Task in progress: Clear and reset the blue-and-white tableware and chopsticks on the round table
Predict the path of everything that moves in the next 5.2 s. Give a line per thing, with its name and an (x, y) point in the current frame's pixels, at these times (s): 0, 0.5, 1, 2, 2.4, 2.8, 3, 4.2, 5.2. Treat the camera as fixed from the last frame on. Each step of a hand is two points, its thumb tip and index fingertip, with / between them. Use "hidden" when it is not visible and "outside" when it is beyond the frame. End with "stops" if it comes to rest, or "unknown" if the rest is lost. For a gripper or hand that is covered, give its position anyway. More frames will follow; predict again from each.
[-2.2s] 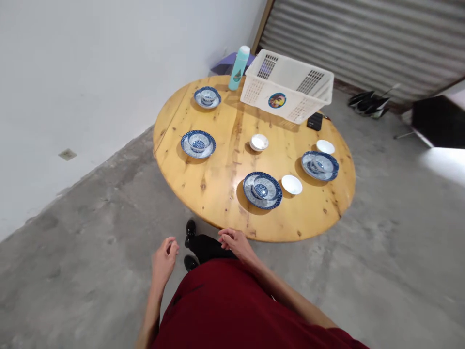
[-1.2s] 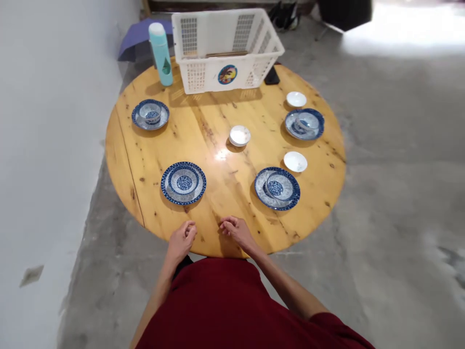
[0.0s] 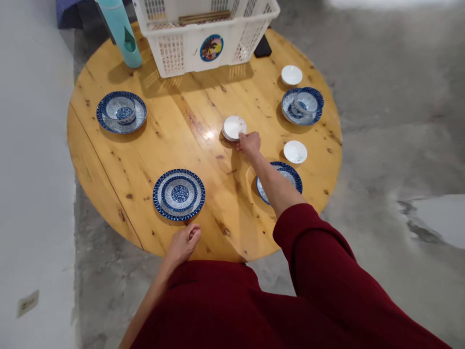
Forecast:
small white dish: (235, 127) hidden hidden (223, 217) (219, 218) (221, 215) (221, 216) (222, 196) (222, 197)
left hand: (199, 231)/(202, 232) (199, 229)/(202, 230) (193, 228)/(196, 231) (181, 214)/(183, 217) (178, 215)/(183, 220) (179, 214)/(182, 219) (179, 214)/(182, 219) (219, 205)/(219, 215) (221, 207)/(222, 218)

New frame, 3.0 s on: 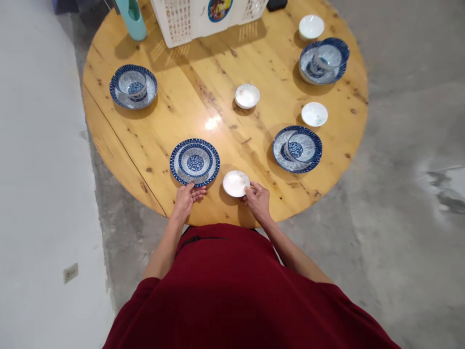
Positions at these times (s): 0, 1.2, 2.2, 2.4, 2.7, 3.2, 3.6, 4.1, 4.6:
small white dish: (236, 183) (237, 164) (236, 166) (237, 166) (237, 166) (234, 172) stops
small white dish: (247, 96) (247, 96) (247, 96) (247, 96) (247, 96) (247, 96) (247, 96) (236, 107) (201, 166)
left hand: (195, 182)/(199, 187) (233, 171)/(234, 181) (235, 173)/(237, 184) (236, 174)/(237, 185) (238, 174)/(239, 185) (231, 181)/(229, 192) (229, 187)/(227, 195) (227, 191)/(227, 198) (195, 188)/(197, 184)
right hand: (245, 188)/(242, 183) (246, 168)/(243, 165) (247, 170)/(242, 165) (247, 169)/(243, 165) (247, 168)/(243, 165) (257, 148)/(253, 149) (254, 115)/(251, 117) (243, 116)/(241, 115) (215, 166)/(214, 165)

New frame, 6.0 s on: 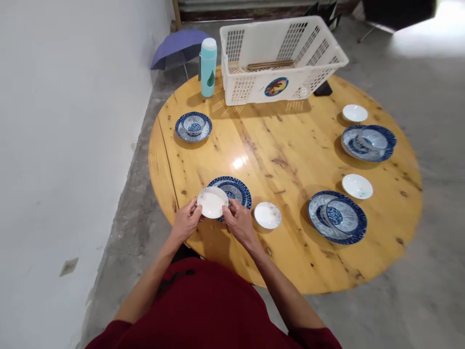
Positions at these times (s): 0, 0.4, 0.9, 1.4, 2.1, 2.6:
small white dish: (212, 202) (194, 159) (195, 151) stops
left hand: (204, 207)/(205, 205) (190, 165)/(191, 168) (191, 157)/(193, 160) stops
right hand: (223, 207)/(220, 204) (207, 167)/(207, 171) (207, 160)/(206, 164) (207, 159)/(207, 163) stops

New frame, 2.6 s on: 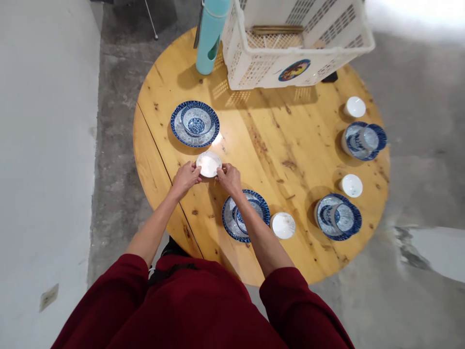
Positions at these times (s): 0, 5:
small white dish: (209, 164) (241, 146)

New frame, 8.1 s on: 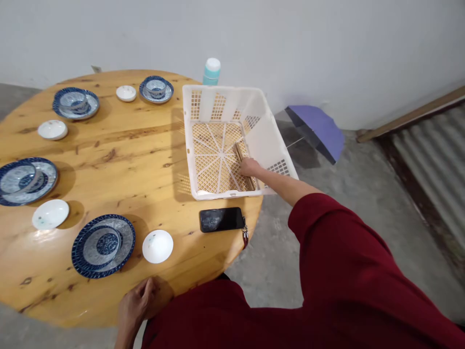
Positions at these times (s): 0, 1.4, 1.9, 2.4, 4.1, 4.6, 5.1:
bundle of wooden chopsticks: (245, 167) (290, 186) (156, 291) (146, 305) hidden (121, 302) (144, 290)
pair of wooden chopsticks: hidden hidden hidden hidden (137, 340) (160, 273) (162, 246)
left hand: (152, 280)/(154, 292) (153, 291)/(154, 303) (157, 321)/(158, 293) (150, 322)/(149, 316) unknown
right hand: (240, 174)/(243, 166) (276, 168)/(268, 162) (138, 297)/(140, 277) (134, 297)/(141, 277) (136, 342)/(137, 335) (168, 236)/(172, 240) (162, 221)/(164, 225)

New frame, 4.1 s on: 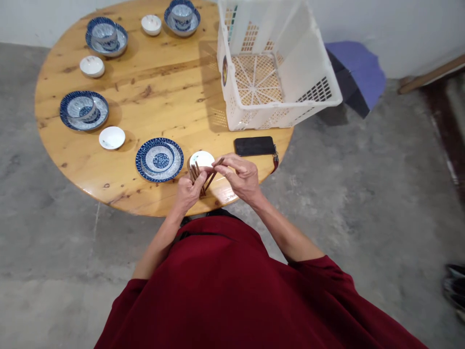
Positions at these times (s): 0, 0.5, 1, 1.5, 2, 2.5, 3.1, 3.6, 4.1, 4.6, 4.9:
bundle of wooden chopsticks: hidden (184, 180) (196, 183) (199, 183) (199, 182) (197, 180) (167, 199) (138, 218) (137, 231) (159, 224) (166, 228)
pair of wooden chopsticks: (213, 174) (214, 156) (203, 157) (202, 158) (202, 161) (201, 163) (199, 168) stops
right hand: (217, 165)/(213, 171) (219, 126)/(221, 133) (201, 138)/(204, 139) (198, 142)/(202, 142) (197, 141)/(200, 142) (197, 141)/(201, 143) (186, 163)/(185, 166) (154, 200)/(151, 195) (124, 212)/(137, 209) (154, 200)/(162, 202) (161, 204)/(169, 204)

